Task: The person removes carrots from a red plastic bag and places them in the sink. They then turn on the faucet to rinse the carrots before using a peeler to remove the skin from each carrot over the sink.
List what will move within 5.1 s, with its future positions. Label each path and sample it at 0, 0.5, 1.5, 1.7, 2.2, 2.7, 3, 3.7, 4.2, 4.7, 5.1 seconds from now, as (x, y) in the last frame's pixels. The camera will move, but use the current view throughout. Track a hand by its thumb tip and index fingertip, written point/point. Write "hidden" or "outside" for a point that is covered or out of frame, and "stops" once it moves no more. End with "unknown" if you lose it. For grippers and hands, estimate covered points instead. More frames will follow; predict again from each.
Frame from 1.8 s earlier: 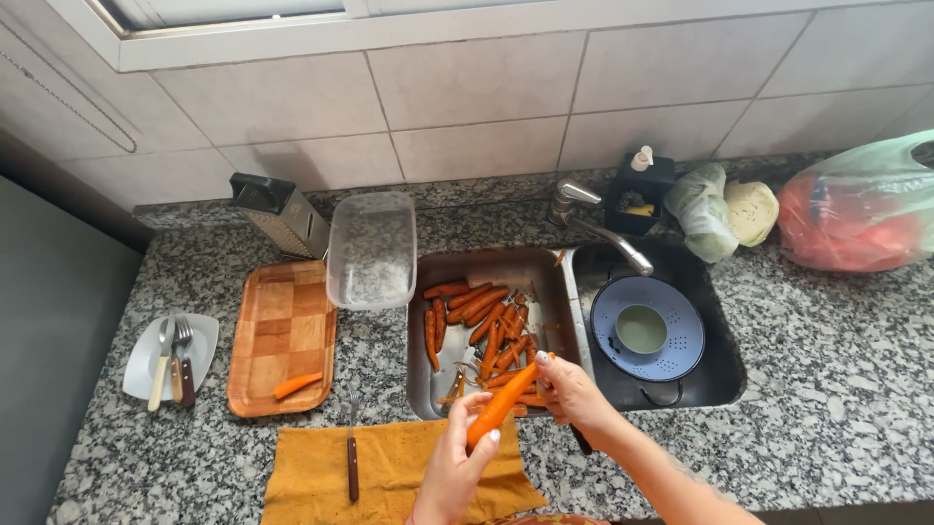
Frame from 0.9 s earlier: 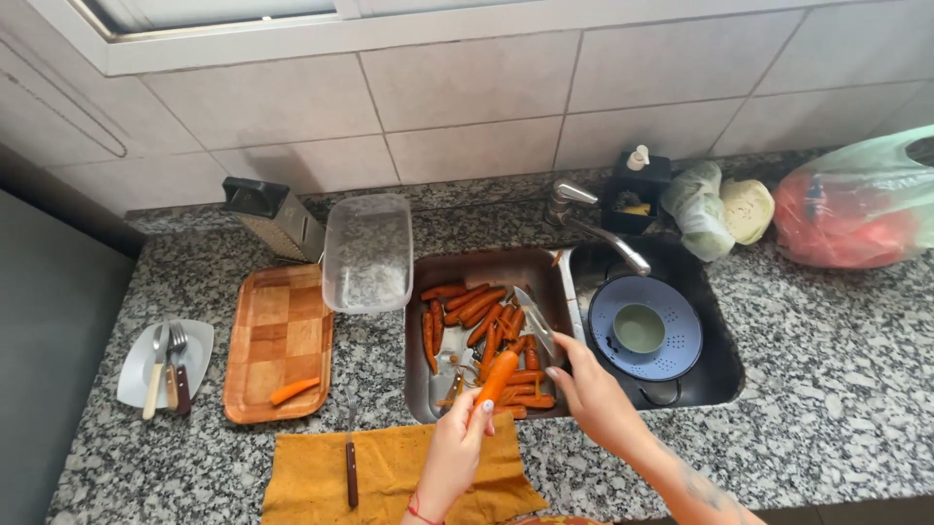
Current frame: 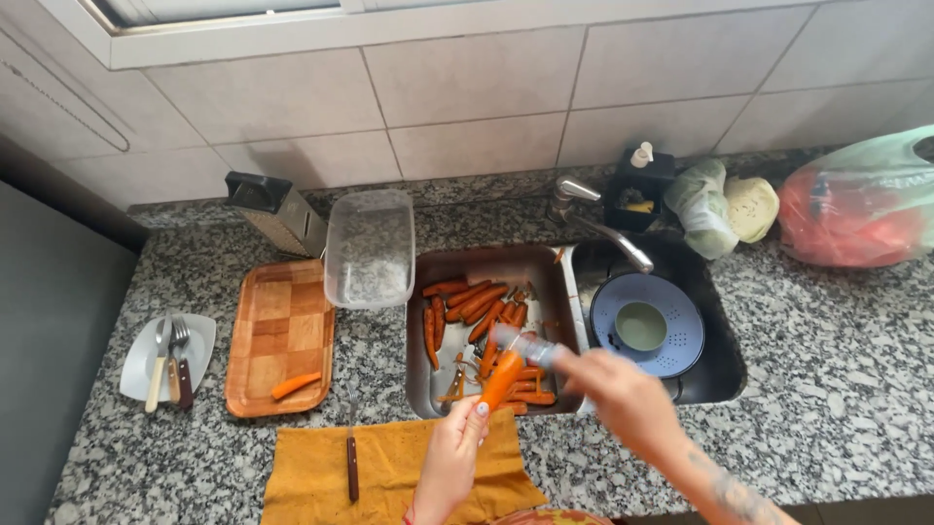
black-handled knife: (549, 354) (542, 372) (525, 403) (587, 323) (557, 340) (556, 347) (557, 341) (541, 362) (566, 342) (577, 332) (561, 343)
left hand: (482, 406)/(497, 412) (502, 413)/(513, 414) (494, 406)/(504, 399) (489, 411)/(501, 395) (484, 408)/(505, 400) (478, 403)/(509, 409) (470, 404)/(490, 392) (482, 407)/(495, 400) (475, 405)/(504, 419) (478, 408)/(498, 426) (486, 413)/(502, 430)
right hand: (584, 381)/(560, 353) (581, 392)/(557, 365) (564, 426)/(538, 394) (604, 357)/(591, 328) (586, 369)/(571, 341) (587, 371)/(569, 346) (584, 378)/(569, 340) (573, 398)/(558, 362) (591, 375)/(574, 344) (601, 364)/(587, 332) (594, 370)/(570, 348)

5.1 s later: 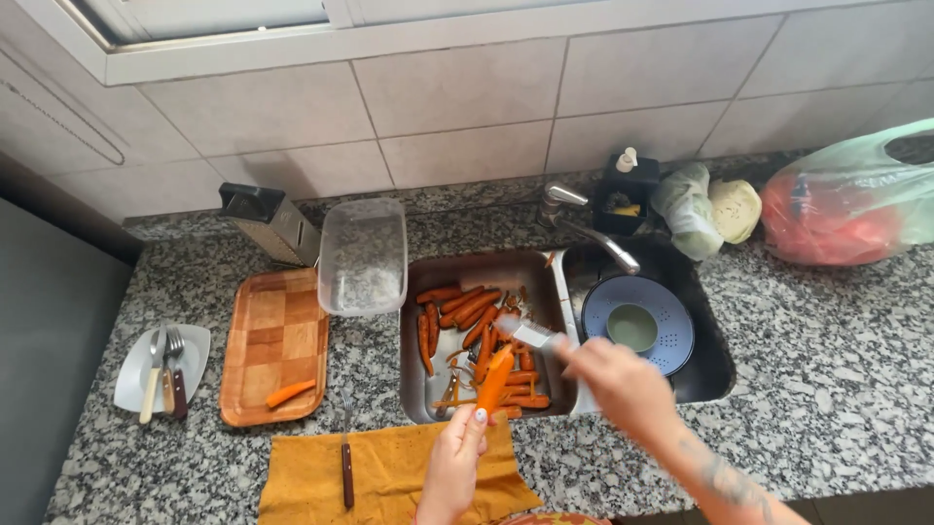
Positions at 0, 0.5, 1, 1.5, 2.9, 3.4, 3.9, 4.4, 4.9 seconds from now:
black-handled knife: (552, 341) (571, 321) (551, 350) (549, 354) (532, 382) (533, 360) (527, 361) (515, 377) (545, 330)
long tapered carrot: (490, 389) (492, 393) (491, 394) (502, 408) (505, 418) (486, 409) (485, 401) stops
left hand: (479, 411)/(495, 428) (482, 414)/(494, 420) (476, 409)/(498, 425) (488, 419)/(507, 409) (494, 426)/(511, 428) (488, 407)/(496, 404) (475, 401)/(502, 401) (480, 403)/(492, 397) (491, 409)/(483, 389)
right hand: (584, 367)/(560, 345) (583, 353)/(570, 325) (574, 378)/(559, 347) (570, 369)/(562, 365) (536, 390)/(540, 413) (534, 381)/(533, 365) (550, 387)/(532, 356) (547, 391)/(522, 363) (564, 368)/(544, 339)

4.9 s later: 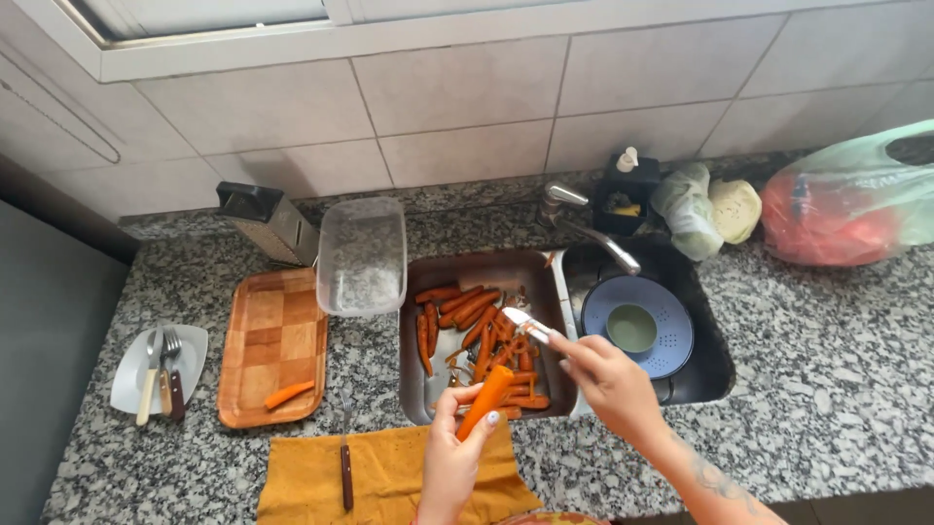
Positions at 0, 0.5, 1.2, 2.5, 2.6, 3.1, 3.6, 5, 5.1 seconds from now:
black-handled knife: (549, 335) (527, 368) (532, 370) (590, 400) (585, 396) (596, 386) (510, 351) (526, 392) (526, 394)
long tapered carrot: (483, 404) (491, 403) (454, 402) (268, 377) stops
thick carrot: hidden hidden hidden hidden hidden (486, 329) (492, 377) (482, 381) (475, 376)
left hand: (494, 414)/(486, 394) (493, 421)/(485, 399) (451, 403)/(447, 387) (478, 366)/(484, 340) (484, 354)/(479, 343) (491, 346)/(479, 338) (486, 391)/(483, 371) (487, 378)/(496, 370) (479, 373)/(479, 369)
right hand: (567, 373)/(547, 344) (561, 386)/(539, 362) (513, 376)/(504, 362) (602, 427)/(594, 395) (601, 427)/(593, 396) (598, 413)/(598, 393) (510, 354)/(517, 378) (527, 361)/(524, 398) (524, 359)/(526, 401)

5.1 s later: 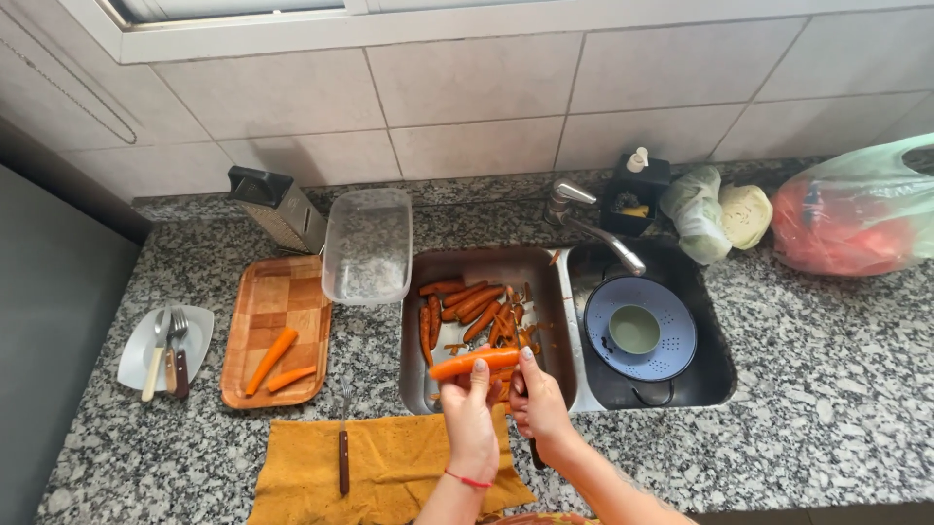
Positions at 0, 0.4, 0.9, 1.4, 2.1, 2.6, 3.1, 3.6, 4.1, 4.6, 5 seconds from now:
black-handled knife: (524, 382) (520, 369) (564, 313) (569, 318) (513, 371) (503, 381) (517, 367) (534, 349) (512, 378) (512, 379) (517, 363)
thick carrot: (474, 363) (471, 373) (484, 383) (485, 384) (476, 377) (479, 376) (478, 377) (475, 371) (489, 368) (485, 369) (474, 367)
left hand: (478, 360)/(478, 356) (485, 389)/(480, 365) (497, 408)/(494, 380) (489, 402)/(484, 396) (483, 399)/(478, 382) (479, 400)/(474, 392) (476, 395)/(475, 388) (465, 391)/(478, 386) (484, 394)/(482, 381) stops
right hand: (523, 348)/(523, 389) (533, 396)/(528, 363) (575, 342)/(563, 315) (579, 347)/(568, 322) (536, 396)/(524, 365) (536, 401)/(516, 367) (551, 386)/(531, 356) (561, 380)/(545, 345) (551, 401)/(525, 374) (546, 393)/(524, 368) (554, 389)/(527, 363)

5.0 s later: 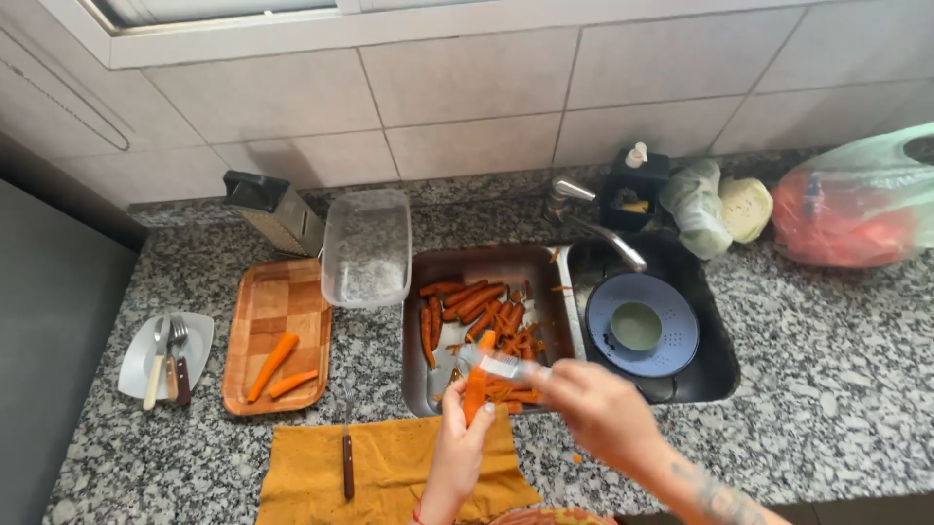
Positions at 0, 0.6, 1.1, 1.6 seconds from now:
black-handled knife: (521, 370) (511, 398) (521, 387) (538, 356)
thick carrot: (477, 375) (486, 381) (490, 393) (492, 394)
left hand: (490, 406)/(482, 388) (484, 407)/(492, 407) (482, 412)/(484, 409) (476, 410)/(489, 393)

